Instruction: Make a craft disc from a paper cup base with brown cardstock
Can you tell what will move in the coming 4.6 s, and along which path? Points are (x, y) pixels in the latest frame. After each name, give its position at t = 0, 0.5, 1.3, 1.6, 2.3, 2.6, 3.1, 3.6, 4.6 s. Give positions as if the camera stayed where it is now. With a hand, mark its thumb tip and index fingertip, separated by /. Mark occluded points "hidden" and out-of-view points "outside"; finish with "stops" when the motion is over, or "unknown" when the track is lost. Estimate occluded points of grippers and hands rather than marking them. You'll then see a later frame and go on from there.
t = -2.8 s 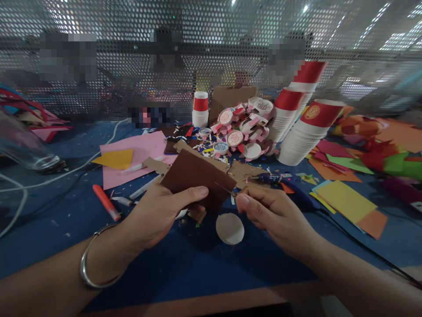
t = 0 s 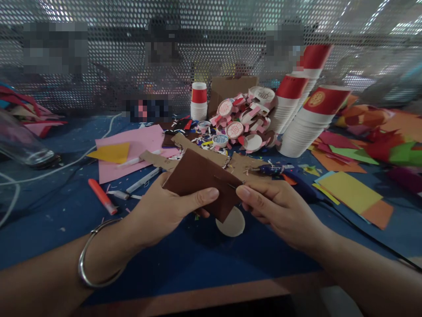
brown cardstock sheet: (202, 180) (215, 194) (229, 207) (232, 212) (241, 228) (251, 242) (172, 146) (164, 162) (164, 162)
small dark scissors: (234, 186) (231, 188) (232, 186) (230, 189) (230, 192) (229, 190) (247, 172) (248, 171) (240, 175)
brown cardstock strip: hidden hidden hidden hidden hidden (220, 192) (220, 192) (220, 192) (215, 203)
left hand: (223, 190)/(215, 186) (235, 208)/(232, 194) (225, 191)/(229, 199) (226, 194)/(227, 208) (233, 206)/(234, 206) (236, 208)/(227, 222) (169, 138)/(163, 128) (208, 185)/(217, 177) (215, 202)/(212, 196)
right hand: (238, 187)/(252, 212) (232, 191)/(252, 218) (233, 189)/(249, 215) (232, 191)/(243, 217) (230, 193)/(246, 218) (229, 191)/(238, 217) (249, 170)/(251, 192) (251, 170)/(251, 192) (243, 175)/(246, 196)

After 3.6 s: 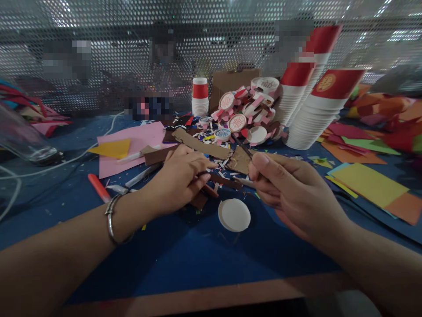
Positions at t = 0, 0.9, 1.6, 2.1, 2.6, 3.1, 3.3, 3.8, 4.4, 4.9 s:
small dark scissors: (250, 156) (242, 160) (254, 156) (246, 167) (246, 165) (252, 153) (251, 154) (246, 159) (243, 161) (242, 163)
brown cardstock strip: (223, 182) (214, 193) (216, 158) (218, 159) (221, 162) (216, 161) (218, 175) (227, 185) (235, 192) (237, 196)
left hand: (208, 176)/(218, 169) (216, 194)/(212, 187) (209, 162)/(205, 159) (207, 162)/(203, 162) (210, 166)/(205, 165) (221, 172)/(209, 172) (224, 178)/(211, 179) (229, 189)/(217, 190) (241, 196)/(225, 197) (240, 204)/(226, 199)
right hand: (253, 153)/(255, 180) (244, 159)/(249, 185) (256, 151)/(254, 178) (248, 157)/(251, 183) (249, 158)/(254, 186) (255, 150)/(257, 178) (255, 150)/(257, 179) (249, 153)/(253, 185) (248, 156)/(253, 188) (246, 159)/(256, 190)

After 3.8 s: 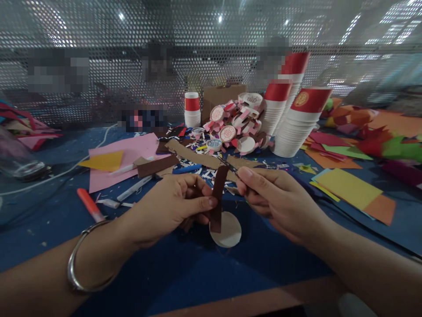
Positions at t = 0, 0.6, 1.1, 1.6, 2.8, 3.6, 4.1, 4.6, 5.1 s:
small dark scissors: (235, 171) (232, 173) (231, 175) (234, 170) (231, 180) (227, 178) (225, 181) (226, 180) (228, 176)
brown cardstock strip: (218, 197) (225, 203) (227, 208) (218, 197) (192, 185) (187, 172) (189, 174) (192, 173) (192, 169)
left hand: (221, 200)/(209, 201) (232, 206)/(217, 208) (232, 214)/(218, 210) (233, 203)/(225, 200) (226, 194)/(212, 176) (214, 177)/(212, 169) (220, 179)/(217, 172) (217, 180)/(216, 180) (209, 174)/(205, 175)
right hand: (237, 166)/(243, 195) (236, 169)/(243, 198) (235, 171)/(246, 200) (237, 166)/(245, 195) (216, 197)/(233, 200) (229, 179)/(237, 202) (230, 181)/(244, 205) (230, 180)/(247, 206) (232, 177)/(248, 202)

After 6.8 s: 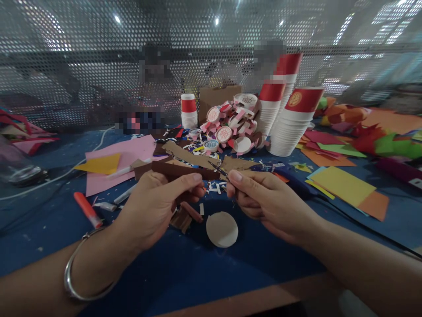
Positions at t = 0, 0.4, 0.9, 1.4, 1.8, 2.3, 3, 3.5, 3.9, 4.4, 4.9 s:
small dark scissors: (226, 174) (223, 176) (223, 176) (224, 175) (223, 179) (220, 186) (218, 191) (218, 192) (218, 193) (229, 199) (231, 198)
brown cardstock strip: (185, 171) (185, 175) (185, 174) (177, 167) (189, 166) (201, 187) (206, 191) (206, 192) (207, 189) (199, 214) (181, 207)
left hand: (206, 174)/(202, 180) (207, 176)/(205, 180) (207, 176)/(205, 181) (202, 175)/(198, 176) (202, 181)/(183, 159) (209, 197)/(212, 165) (209, 207)/(219, 172) (209, 208)/(220, 173) (209, 208)/(220, 173) (199, 235)/(212, 192) (185, 211)/(193, 190)
right hand: (226, 169)/(232, 197) (224, 173)/(235, 202) (225, 174)/(240, 203) (225, 171)/(239, 198) (224, 174)/(237, 201) (217, 186)/(237, 211) (214, 197)/(238, 218) (215, 197)/(238, 216) (216, 195)/(240, 216) (222, 200)/(240, 208) (225, 200)/(240, 206)

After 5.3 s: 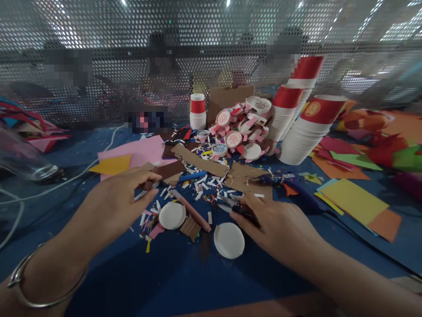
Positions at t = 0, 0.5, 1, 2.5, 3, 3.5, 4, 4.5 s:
brown cardstock strip: hidden hidden hidden (190, 211) (186, 210) (192, 192) (204, 204) (190, 198)
pink pen: (191, 210) (191, 210) (189, 205) (223, 208) (263, 151) (243, 166) (222, 184) (242, 198)
left hand: (158, 186)/(161, 180) (180, 193)/(185, 182) (173, 185)/(177, 174) (189, 215)/(190, 248) (190, 208)/(195, 207) (194, 197)/(195, 201) (210, 211)/(208, 226) (202, 199)/(199, 210)
right hand: (237, 211)/(246, 212) (235, 212)/(246, 217) (206, 213)/(206, 211) (220, 177)/(216, 197) (271, 126)/(275, 144) (226, 158)/(219, 157) (207, 187)/(201, 184) (220, 194)/(202, 183)

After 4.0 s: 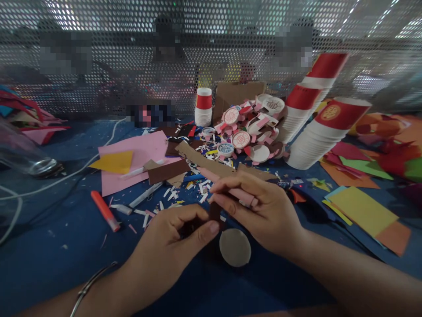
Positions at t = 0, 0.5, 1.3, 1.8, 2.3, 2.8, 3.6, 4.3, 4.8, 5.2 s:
brown cardstock strip: (214, 214) (199, 205) (199, 207) (199, 205) (194, 200) (189, 199) (197, 201) (196, 204) (197, 206) (196, 207)
pink pen: (231, 189) (248, 205) (239, 216) (240, 218) (238, 193) (258, 191) (284, 201) (268, 204) (260, 204) (242, 187)
left hand: (221, 221)/(217, 235) (212, 207)/(208, 219) (214, 209)/(212, 218) (214, 208)/(212, 217) (203, 206)/(205, 211) (199, 203)/(200, 210) (207, 203)/(204, 208) (208, 207)/(206, 215) (212, 209)/(208, 219) (209, 210)/(207, 219)
right hand: (218, 196)/(212, 192) (235, 207)/(217, 195) (230, 213)/(213, 207) (234, 215)/(217, 214) (231, 198)/(218, 190) (247, 190)/(237, 183) (278, 197)/(271, 194) (261, 199)/(254, 197) (253, 199)/(246, 196) (233, 182)/(234, 190)

